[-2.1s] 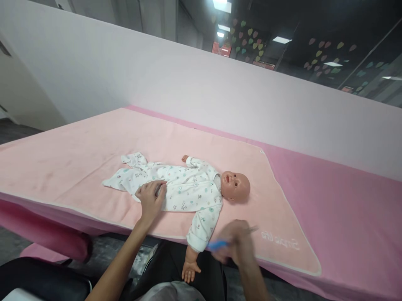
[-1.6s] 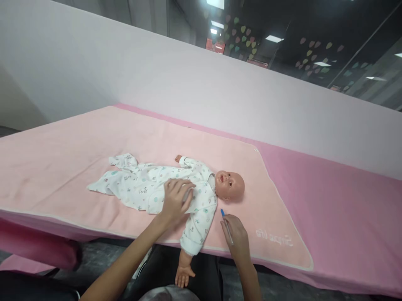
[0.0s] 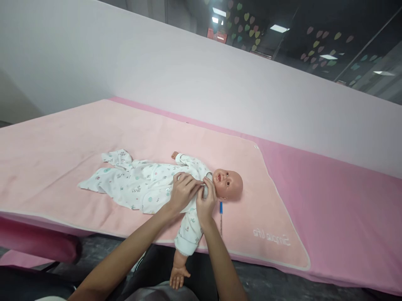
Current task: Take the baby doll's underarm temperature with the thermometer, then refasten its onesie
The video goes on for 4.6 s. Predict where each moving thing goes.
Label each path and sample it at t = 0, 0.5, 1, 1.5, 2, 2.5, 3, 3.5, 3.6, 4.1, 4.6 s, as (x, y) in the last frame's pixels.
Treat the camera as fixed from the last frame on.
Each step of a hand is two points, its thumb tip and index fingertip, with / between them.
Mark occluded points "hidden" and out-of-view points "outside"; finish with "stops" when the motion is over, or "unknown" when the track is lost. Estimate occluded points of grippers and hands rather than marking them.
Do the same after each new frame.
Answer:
white patterned onesie: (162, 186) (162, 187) (163, 187) (160, 187) (156, 188) (154, 178) (158, 172) (160, 171) (160, 173) (155, 177) (155, 176)
left hand: (199, 184)/(201, 185) (198, 186)/(200, 186) (197, 188)/(201, 187) (191, 187)/(195, 183) (183, 188)/(188, 186) (180, 187)/(181, 187) (180, 187)/(183, 185) (180, 186)/(184, 186) (180, 186)/(184, 186) (181, 185)/(183, 188) (174, 190)/(178, 187)
right hand: (205, 187)/(203, 179) (204, 187)/(206, 181) (205, 188)/(204, 184) (207, 190)/(202, 187) (197, 193)/(191, 188) (187, 188)/(183, 183) (189, 188)/(185, 185) (188, 189)/(185, 187) (187, 189)/(185, 187) (187, 189)/(186, 187) (191, 190)/(188, 188)

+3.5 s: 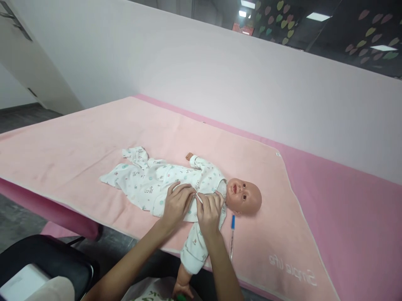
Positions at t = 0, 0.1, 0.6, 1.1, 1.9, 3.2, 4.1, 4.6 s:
white patterned onesie: (173, 180) (172, 181) (169, 183) (169, 182) (169, 184) (172, 188) (172, 186) (175, 197)
left hand: (191, 194)/(196, 194) (191, 194)/(196, 194) (193, 193)/(195, 195) (185, 197)/(189, 194) (175, 197)/(178, 198) (207, 182)/(206, 184) (206, 189)/(203, 191) (209, 160)/(205, 164)
right hand: (199, 198)/(197, 195) (199, 198)/(197, 195) (198, 198)/(198, 195) (202, 200)/(200, 197) (181, 201)/(178, 199) (227, 247)/(231, 241) (228, 248)/(230, 242) (236, 253)/(234, 246)

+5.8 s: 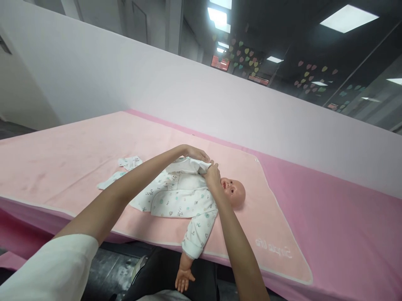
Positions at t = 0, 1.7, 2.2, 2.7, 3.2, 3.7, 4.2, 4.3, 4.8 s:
white patterned onesie: (171, 195) (177, 198) (179, 196) (179, 196) stops
left hand: (210, 163)/(209, 167) (201, 170)/(194, 171) stops

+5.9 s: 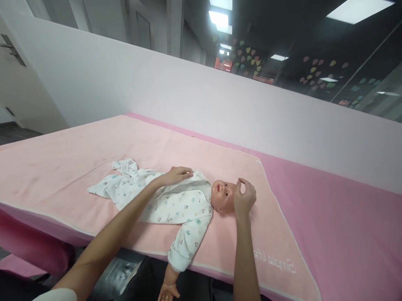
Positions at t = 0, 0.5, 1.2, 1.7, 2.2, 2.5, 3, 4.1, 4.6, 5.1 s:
glass thermometer with blue end: hidden hidden (210, 203) (231, 238) (226, 234) stops
white patterned onesie: (168, 201) (165, 200) (161, 193) (161, 193) (155, 193) (159, 189) stops
left hand: (195, 174)/(192, 180) (197, 173)/(196, 177) (171, 207)/(177, 196) (154, 209)/(162, 203) (189, 186)/(197, 185) (201, 185)/(205, 185) (199, 185)/(201, 187) (201, 186)/(204, 188) (200, 193)/(203, 187) (198, 189)/(200, 186)
right hand: (236, 181)/(233, 177) (204, 181)/(200, 180) (232, 213)/(229, 210) (233, 255)/(232, 250) (204, 202)/(204, 195) (200, 193)/(200, 183) (203, 195)/(204, 190) (202, 193)/(201, 188) (202, 194)/(199, 187) (202, 194)/(204, 187)

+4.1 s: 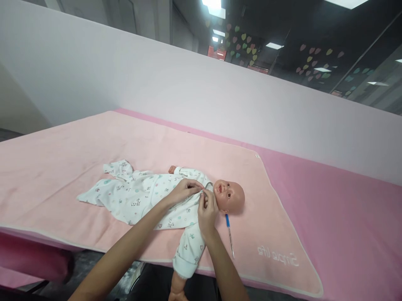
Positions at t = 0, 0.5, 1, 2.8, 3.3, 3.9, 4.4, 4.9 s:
white patterned onesie: (160, 195) (159, 194) (158, 194) (154, 203) (149, 203) (146, 209) stops
left hand: (203, 189)/(206, 190) (202, 195)/(205, 188) (200, 191)/(202, 188) (200, 200)/(204, 194) (188, 204)/(191, 196) (184, 199)/(188, 191) (182, 198)/(188, 191) (184, 204)/(189, 198)

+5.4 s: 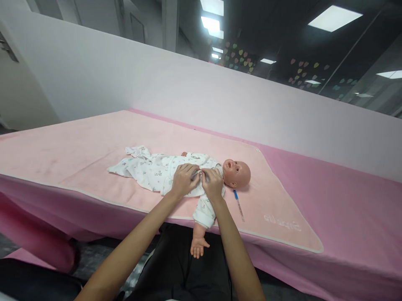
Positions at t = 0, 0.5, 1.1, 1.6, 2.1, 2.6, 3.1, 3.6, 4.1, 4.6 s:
left hand: (199, 174)/(201, 171) (199, 174)/(202, 170) (198, 173)/(201, 171) (197, 173)/(200, 171) (195, 173)/(199, 174) (194, 174)/(195, 174) (192, 171)/(189, 177) (196, 172)/(196, 173) (190, 174)/(191, 170) (184, 174)/(185, 171)
right hand: (204, 172)/(200, 171) (204, 172)/(200, 171) (204, 172)/(200, 171) (204, 172)/(200, 172) (203, 172)/(200, 171) (203, 172)/(200, 171) (204, 171)/(201, 170) (207, 170)/(203, 169) (211, 170)/(207, 166) (187, 172)/(186, 171)

